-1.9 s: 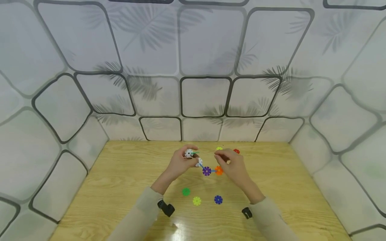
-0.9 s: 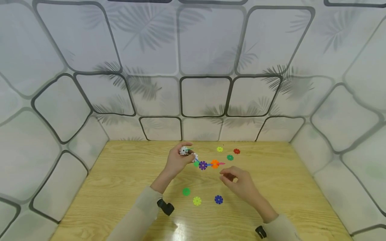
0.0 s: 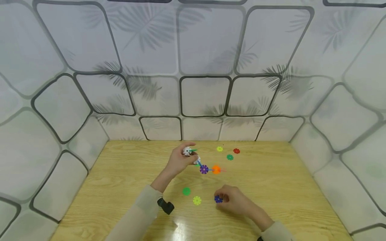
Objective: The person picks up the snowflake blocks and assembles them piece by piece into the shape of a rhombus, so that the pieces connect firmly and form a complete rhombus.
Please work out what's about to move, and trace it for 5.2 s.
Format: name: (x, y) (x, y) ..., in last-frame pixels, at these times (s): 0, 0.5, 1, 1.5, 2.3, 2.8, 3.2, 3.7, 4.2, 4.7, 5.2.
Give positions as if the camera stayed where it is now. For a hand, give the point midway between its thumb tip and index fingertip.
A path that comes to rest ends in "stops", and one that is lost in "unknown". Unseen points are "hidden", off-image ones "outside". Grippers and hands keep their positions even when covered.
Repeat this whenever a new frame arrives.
dark blue snowflake block: (218, 199) (220, 197) (223, 196) (222, 199) (225, 172) (220, 161) (215, 158) (210, 155) (207, 155) (205, 157) (204, 157)
left hand: (196, 150) (197, 150) (197, 149) (196, 148) (196, 149) (199, 151) (200, 152) (202, 153) stops
right hand: (214, 201) (217, 199) (220, 198) (221, 197) (225, 172) (221, 161) (215, 156) (210, 154) (207, 154) stops

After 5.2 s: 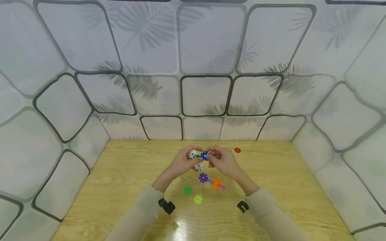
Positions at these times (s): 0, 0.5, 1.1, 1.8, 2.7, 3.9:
right hand: (206, 155) (206, 156) (214, 154) (231, 153) (231, 156) (230, 158)

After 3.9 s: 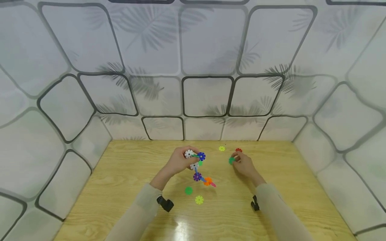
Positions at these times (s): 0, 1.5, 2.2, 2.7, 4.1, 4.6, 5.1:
dark green snowflake block: (232, 161) (215, 157) (210, 157) (210, 156) (209, 157) (209, 158) (206, 159)
right hand: (231, 159) (215, 158) (212, 158) (210, 158) (207, 158) (207, 160) (207, 161)

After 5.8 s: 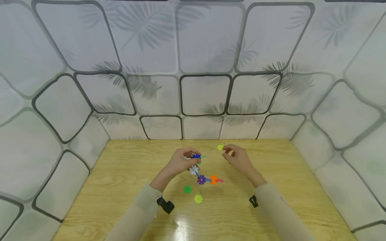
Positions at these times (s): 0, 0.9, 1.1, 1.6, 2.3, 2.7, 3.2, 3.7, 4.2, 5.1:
red snowflake block: (238, 149) (238, 149) (238, 149) (238, 149) (238, 149) (237, 151) (237, 152) (234, 151) (226, 148) (211, 152)
right hand: (222, 152) (234, 150) (236, 150) (238, 149) (237, 148) (237, 152) (237, 153) (235, 150) (227, 147) (213, 150)

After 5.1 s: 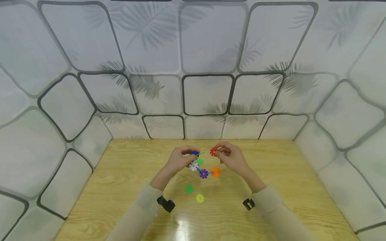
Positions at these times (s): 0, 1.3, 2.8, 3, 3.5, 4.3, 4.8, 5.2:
multicolored snowflake block assembly: (196, 168) (196, 169) (198, 170) (198, 171) (199, 174) (198, 179) (197, 180) (195, 180)
dark blue snowflake block: (195, 153) (196, 154) (195, 155) (196, 156) (195, 160) (195, 162) (193, 163) (190, 163)
dark green snowflake block: (201, 153) (202, 154) (202, 156) (201, 157) (200, 160) (200, 161) stops
red snowflake block: (213, 152) (208, 154) (208, 156) (208, 157) (206, 158) (206, 160) stops
left hand: (199, 154) (199, 156) (201, 157) (201, 157) (204, 161) stops
right hand: (215, 150) (209, 152) (207, 153) (207, 154) (206, 156) (206, 157) (205, 158) (206, 155)

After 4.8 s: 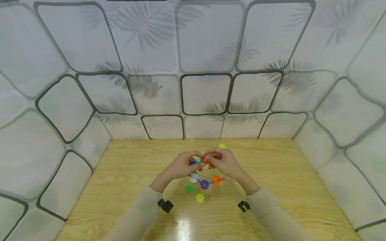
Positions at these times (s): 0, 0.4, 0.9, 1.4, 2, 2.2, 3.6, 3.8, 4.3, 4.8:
multicolored snowflake block assembly: (196, 179) (194, 180) (187, 180) (186, 179) (185, 179) (185, 179) (185, 177) stops
dark blue snowflake block: (192, 163) (189, 163) (183, 163) (181, 163) (180, 163) (180, 163) (180, 160) stops
dark green snowflake block: (199, 161) (197, 162) (189, 162) (189, 162) (188, 161) (188, 161) (188, 158) stops
red snowflake block: (204, 160) (203, 160) (194, 160) (193, 160) (193, 160) (193, 160) (192, 157) stops
light green snowflake block: (200, 161) (200, 161) (200, 161) (200, 161) (200, 161) (199, 161) (203, 160) (204, 157) (203, 155) (203, 153)
left hand: (204, 161) (202, 161) (195, 161) (194, 161) (193, 161) (194, 160) (193, 158) stops

